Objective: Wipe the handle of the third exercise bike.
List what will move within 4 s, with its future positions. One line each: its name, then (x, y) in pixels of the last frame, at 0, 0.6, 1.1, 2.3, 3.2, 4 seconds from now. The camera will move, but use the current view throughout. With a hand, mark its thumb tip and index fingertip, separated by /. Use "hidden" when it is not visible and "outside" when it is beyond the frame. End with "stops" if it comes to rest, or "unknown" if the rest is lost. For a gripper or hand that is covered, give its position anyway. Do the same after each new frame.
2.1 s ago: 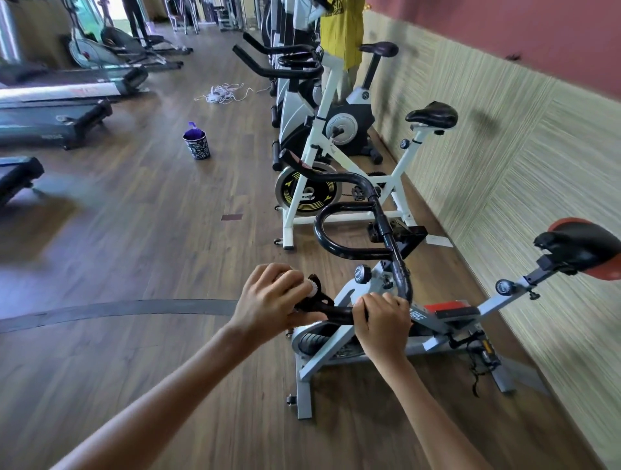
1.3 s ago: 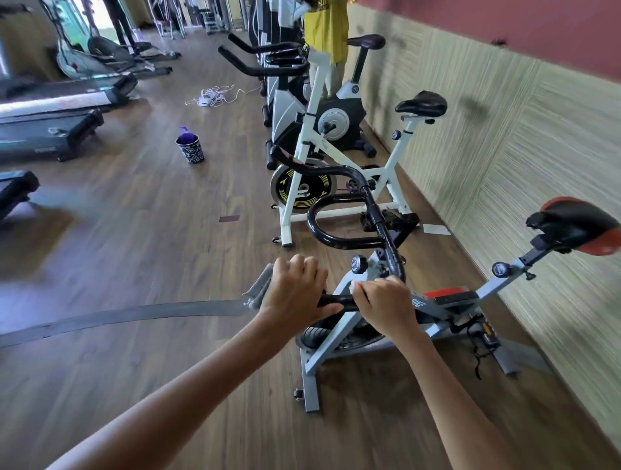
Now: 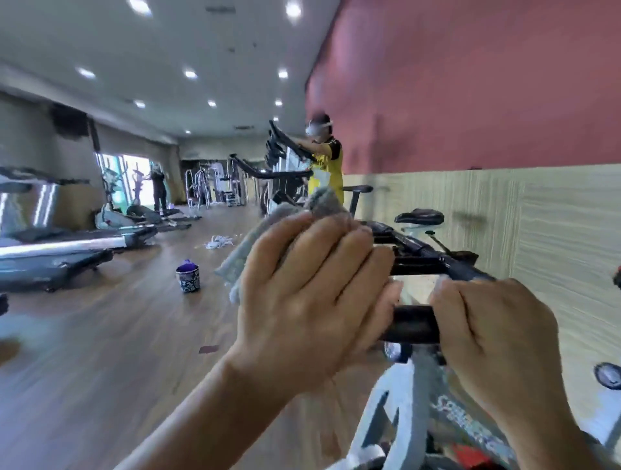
gray cleaning cloth: (267, 237) (297, 242) (322, 309) (305, 293) (338, 257) (296, 291)
left hand: (385, 263)/(372, 252) (370, 280)/(348, 225) (377, 295)/(291, 262) (460, 326)/(406, 277) (380, 296)/(341, 213) (465, 315)/(392, 298)
right hand: (446, 278)/(459, 330) (456, 283)/(468, 339) (460, 283)/(462, 332) (473, 267)/(455, 305) (501, 282)/(502, 336) (511, 287)/(477, 316)

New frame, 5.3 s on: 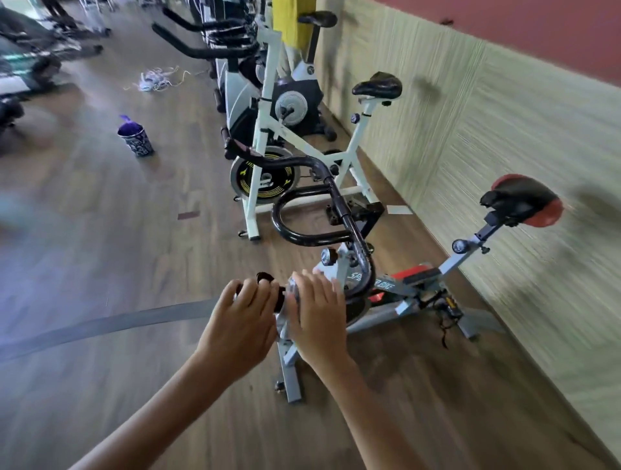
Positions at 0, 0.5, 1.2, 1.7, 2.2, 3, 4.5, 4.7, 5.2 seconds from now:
gray cleaning cloth: (295, 290) (344, 300) (349, 277) (351, 284) (354, 268) (353, 245) (352, 280) (350, 298) (347, 304)
left hand: (269, 315)/(262, 290) (295, 325)/(274, 294) (334, 311)/(308, 292) (331, 313)/(309, 293) (332, 312)/(308, 291) (332, 318)/(309, 290) (328, 314)/(312, 291) stops
right hand: (293, 290)/(296, 281) (348, 283)/(345, 271) (356, 265)/(350, 246) (356, 286)/(349, 267) (347, 279)/(355, 253) (348, 260)/(348, 242) (365, 281)/(356, 258) (358, 309)/(362, 284) (342, 309)/(358, 294)

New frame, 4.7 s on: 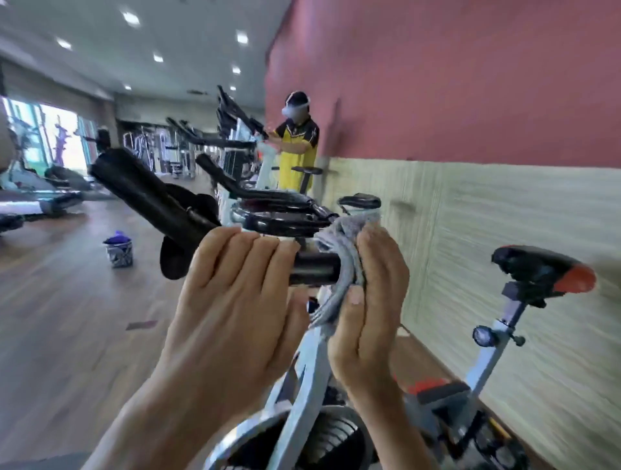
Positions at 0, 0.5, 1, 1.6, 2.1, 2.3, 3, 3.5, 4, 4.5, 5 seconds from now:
gray cleaning cloth: (342, 257) (335, 263) (352, 257) (370, 252) (369, 257) (370, 263) (375, 246) (368, 252) (373, 270) (337, 264) (363, 266)
left hand: (286, 282)/(272, 258) (289, 290)/(277, 247) (295, 280)/(283, 231) (295, 293)/(290, 237) (298, 292)/(290, 240) (298, 289)/(286, 240) (300, 293)/(286, 238) (302, 285)/(280, 235) (297, 288)/(282, 238) (267, 285)/(267, 235) (262, 288)/(261, 239)
right hand: (359, 275)/(362, 230) (327, 283)/(356, 231) (402, 265)/(381, 224) (415, 265)/(378, 228) (398, 275)/(383, 219) (398, 271)/(376, 227) (410, 274)/(365, 222) (409, 263)/(360, 233) (427, 298)/(364, 236) (350, 297)/(332, 232) (399, 237)/(358, 229)

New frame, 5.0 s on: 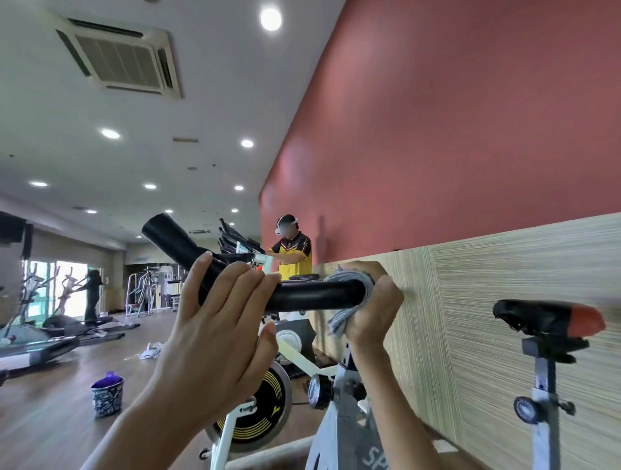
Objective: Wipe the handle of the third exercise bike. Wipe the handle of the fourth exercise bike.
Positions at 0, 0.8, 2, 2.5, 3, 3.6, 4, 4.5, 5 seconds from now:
gray cleaning cloth: (351, 294) (322, 286) (342, 256) outside outside (146, 292) (171, 284) (187, 246) (215, 255)
left hand: (267, 322)/(263, 285) (288, 323)/(271, 304) (273, 294)/(271, 304) outside outside (114, 288)/(126, 305) (171, 279)/(185, 292) (214, 269)/(224, 284) (257, 277)/(262, 288)
right hand: (372, 260)/(341, 264) (331, 257)/(321, 293) (349, 246)/(338, 248) outside (31, 320)/(29, 343) (163, 279)/(165, 285) (188, 274)/(191, 272) (186, 232)/(196, 234) (218, 248)/(223, 247)

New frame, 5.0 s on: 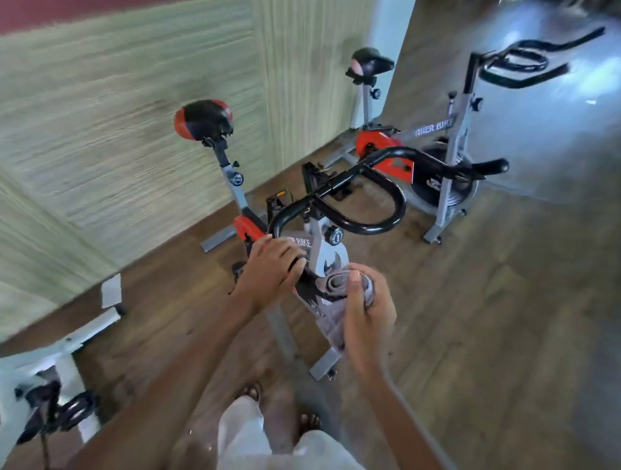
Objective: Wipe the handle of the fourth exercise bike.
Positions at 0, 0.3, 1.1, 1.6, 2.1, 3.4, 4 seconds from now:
gray cleaning cloth: (341, 298) (333, 296) (349, 279) (370, 311) (371, 316) (374, 307) (366, 318)
right hand: (352, 273)/(345, 267) (350, 279)/(347, 276) (346, 280)/(355, 276) (325, 279)/(345, 280) (327, 273)/(342, 279) (332, 301)/(327, 272) (315, 274)/(326, 289)

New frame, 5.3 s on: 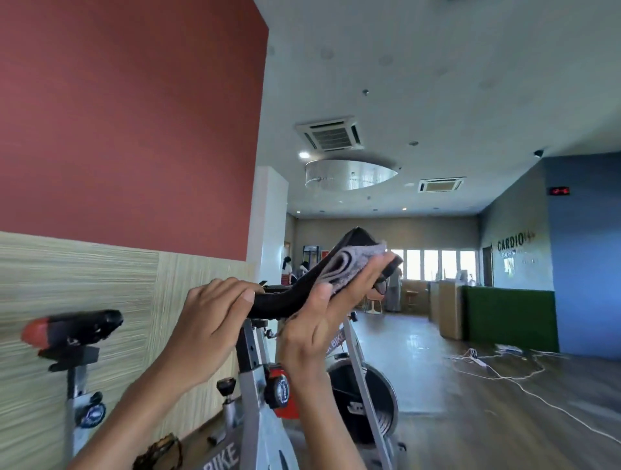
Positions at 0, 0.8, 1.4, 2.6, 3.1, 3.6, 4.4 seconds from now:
gray cleaning cloth: (349, 265) (349, 242) (359, 252) (389, 253) (391, 250) (387, 263) (322, 287)
left hand: (248, 290)/(268, 298) (247, 292)/(268, 290) (248, 291)/(269, 292) (248, 293)/(266, 295) (249, 299)/(260, 314) (242, 295)/(254, 309) (231, 297)/(245, 303)
right hand: (335, 273)/(388, 247) (306, 271)/(301, 234) (345, 264)/(389, 236) (288, 258)/(317, 273) (303, 273)/(328, 272) (321, 285)/(319, 284) (262, 284)/(271, 304)

